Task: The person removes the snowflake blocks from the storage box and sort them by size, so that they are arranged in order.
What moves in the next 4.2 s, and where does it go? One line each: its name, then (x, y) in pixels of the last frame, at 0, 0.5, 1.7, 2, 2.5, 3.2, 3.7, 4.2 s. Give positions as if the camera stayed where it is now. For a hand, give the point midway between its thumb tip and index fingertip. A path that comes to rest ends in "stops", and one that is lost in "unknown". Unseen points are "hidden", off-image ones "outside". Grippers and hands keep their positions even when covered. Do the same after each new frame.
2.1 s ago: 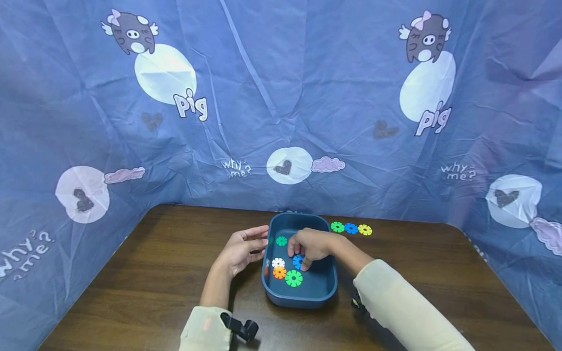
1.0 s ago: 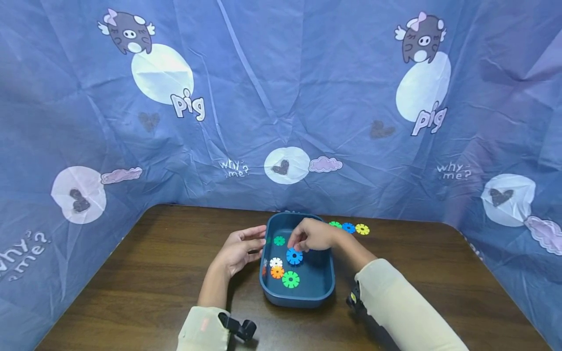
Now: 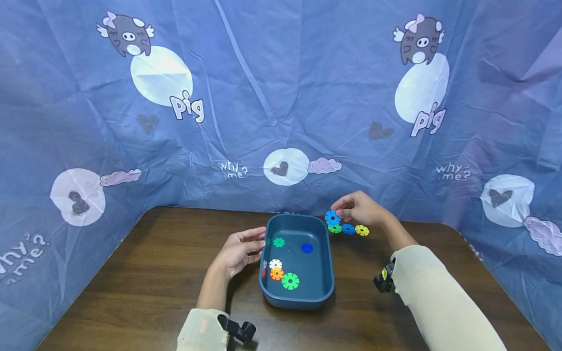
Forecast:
light blue snowflake block: (333, 217) (360, 214) (376, 230) stops
right hand: (329, 210) (358, 208) (375, 225) (374, 225) (376, 224) (337, 209) (305, 226) (285, 256)

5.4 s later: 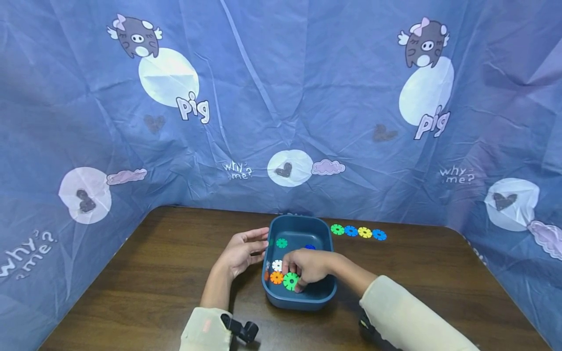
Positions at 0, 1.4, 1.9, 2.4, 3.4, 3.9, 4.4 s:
large green snowflake block: (291, 281) (307, 252) (333, 231) (362, 221) (396, 233) stops
right hand: (286, 276) (303, 242) (327, 223) (357, 214) (393, 228) stops

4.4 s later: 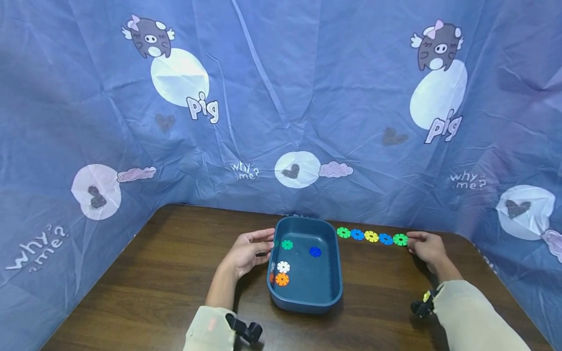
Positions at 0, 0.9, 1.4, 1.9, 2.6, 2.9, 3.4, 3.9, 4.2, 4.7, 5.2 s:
small dark blue snowflake block: (315, 252) (315, 252) (315, 252) (315, 252) (315, 252) (312, 251) (304, 257) (297, 263) stops
right hand: (400, 237) (378, 220) (343, 220) (318, 225) (296, 245) (292, 247) (287, 255) (287, 254) (288, 256) stops

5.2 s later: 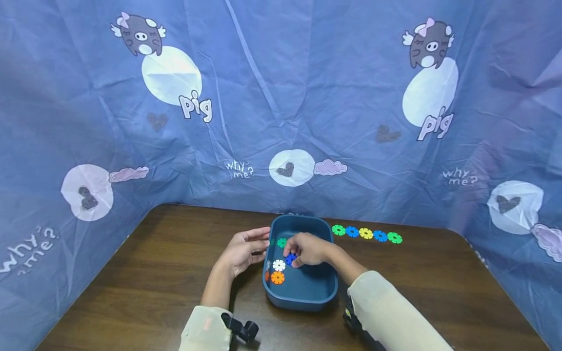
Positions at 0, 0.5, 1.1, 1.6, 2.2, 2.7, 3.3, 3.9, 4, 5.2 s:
small dark blue snowflake block: (291, 259) (291, 259) (304, 237) (332, 220) (370, 217) (402, 225) (411, 239) (409, 239) (409, 239) hidden
right hand: (285, 256) (286, 251) (299, 231) (328, 215) (365, 212) (396, 223) (406, 235) (406, 236) (406, 236) (354, 212)

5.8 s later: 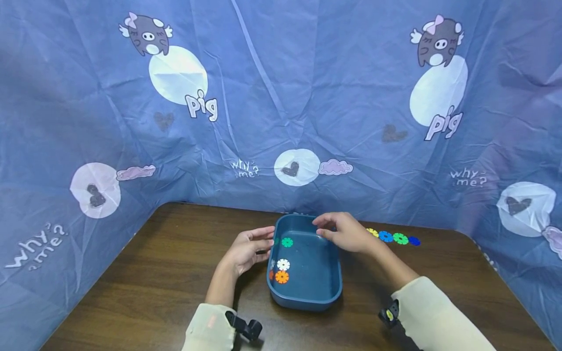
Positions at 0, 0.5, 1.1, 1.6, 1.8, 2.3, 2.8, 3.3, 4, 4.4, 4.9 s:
white snowflake block: (284, 264) (284, 264) (283, 264) (291, 266) (293, 265) (292, 267) (295, 256) (320, 237) (369, 224) (397, 224) (420, 230)
right hand: (310, 225) (287, 248) (276, 265) (283, 266) (284, 266) (287, 258) (293, 247) (316, 229) (363, 219) (392, 220) (414, 228)

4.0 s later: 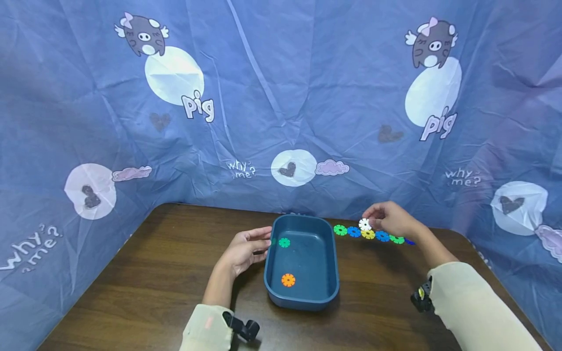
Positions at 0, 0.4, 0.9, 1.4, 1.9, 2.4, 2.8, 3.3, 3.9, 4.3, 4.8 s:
white snowflake block: (365, 224) (393, 224) (416, 230) (418, 236) (419, 237) (422, 239) stops
right hand: (360, 219) (389, 220) (410, 228) (411, 234) (415, 236) (418, 237) (419, 237) (420, 239) (410, 229) (385, 217) (349, 218)

